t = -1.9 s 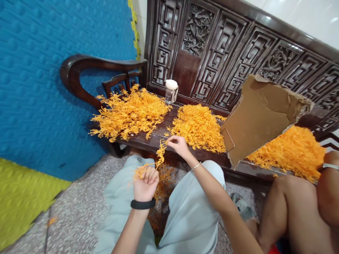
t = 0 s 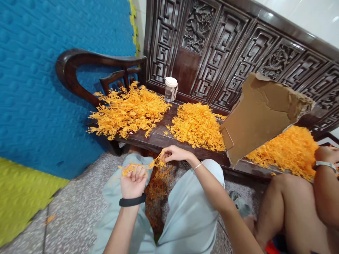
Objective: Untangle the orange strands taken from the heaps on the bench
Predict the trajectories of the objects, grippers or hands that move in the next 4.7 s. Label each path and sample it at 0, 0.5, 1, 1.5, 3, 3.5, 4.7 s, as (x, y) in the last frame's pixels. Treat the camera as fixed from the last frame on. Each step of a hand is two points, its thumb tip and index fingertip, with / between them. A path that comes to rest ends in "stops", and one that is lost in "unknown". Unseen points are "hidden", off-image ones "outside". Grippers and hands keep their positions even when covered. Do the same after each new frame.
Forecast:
orange branching strand: (147, 167) (157, 161) (141, 166) (150, 156) (141, 162) (141, 161) (146, 159)
left hand: (133, 163)/(128, 176) (149, 162)/(145, 175) (132, 164)/(129, 178) (139, 158)/(141, 163) (150, 160)/(149, 165) (147, 160)/(148, 161) (154, 161)/(154, 158)
right hand: (163, 161)/(161, 159) (168, 145)/(168, 145) (209, 124)/(211, 123) (187, 132)/(186, 129) (184, 132)/(182, 133) (199, 129)/(198, 129) (159, 158)/(159, 159)

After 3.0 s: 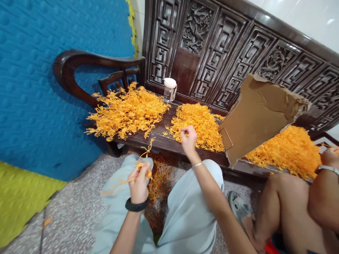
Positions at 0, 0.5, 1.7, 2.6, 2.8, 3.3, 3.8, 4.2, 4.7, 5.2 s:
orange branching strand: (141, 164) (141, 162) (146, 161) (153, 157) (146, 163) (154, 162) (152, 160) (143, 159) (145, 160) (157, 161)
left hand: (150, 161)/(149, 167) (147, 161)/(147, 162) (154, 162)/(154, 159) (160, 160)/(159, 159) (156, 163)/(156, 168) (160, 163)/(161, 160) (153, 159)/(155, 155) (147, 158)/(146, 156) (148, 159)/(147, 157) (153, 162)/(152, 159)
right hand: (184, 133)/(181, 134) (198, 130)/(197, 129) (159, 160)/(159, 160) (161, 153)/(162, 156) (196, 132)/(194, 134) (220, 135)/(221, 134) (191, 138)/(189, 141) (152, 161)/(153, 160) (157, 159)/(157, 162) (164, 157)/(168, 159)

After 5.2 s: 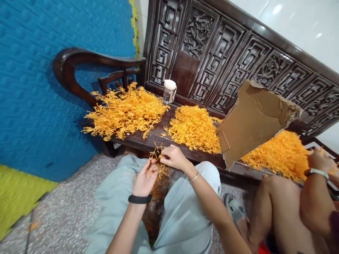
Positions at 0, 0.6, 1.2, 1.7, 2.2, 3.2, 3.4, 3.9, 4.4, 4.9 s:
orange branching strand: (156, 162) (159, 161) (161, 163) (139, 158) (148, 160) (149, 166) (148, 164) (146, 158) (152, 170) (159, 173)
left hand: (151, 162)/(150, 159) (155, 164)/(154, 161) (157, 165)/(156, 162) (133, 162)/(136, 156) (153, 162)/(154, 159) (158, 171)/(161, 166) (142, 160)/(154, 158) (146, 168)/(151, 156) (167, 179)/(174, 163) (170, 179)/(173, 176)
right hand: (162, 158)/(166, 160) (165, 156)/(170, 159) (183, 144)/(185, 147) (223, 136)/(219, 135) (220, 137)/(218, 135) (219, 136)/(222, 131) (200, 138)/(200, 133) (176, 139)/(168, 144) (173, 141)/(168, 141) (159, 163)/(156, 164)

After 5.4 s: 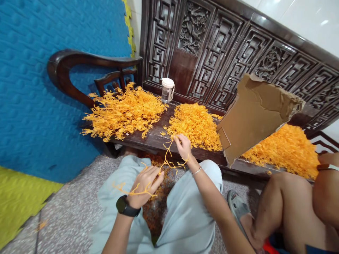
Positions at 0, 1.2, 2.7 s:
left hand: (163, 173)/(160, 180) (168, 176)/(166, 184) (129, 165)/(158, 152)
right hand: (175, 138)/(172, 140) (219, 123)/(214, 118) (211, 124)/(213, 116)

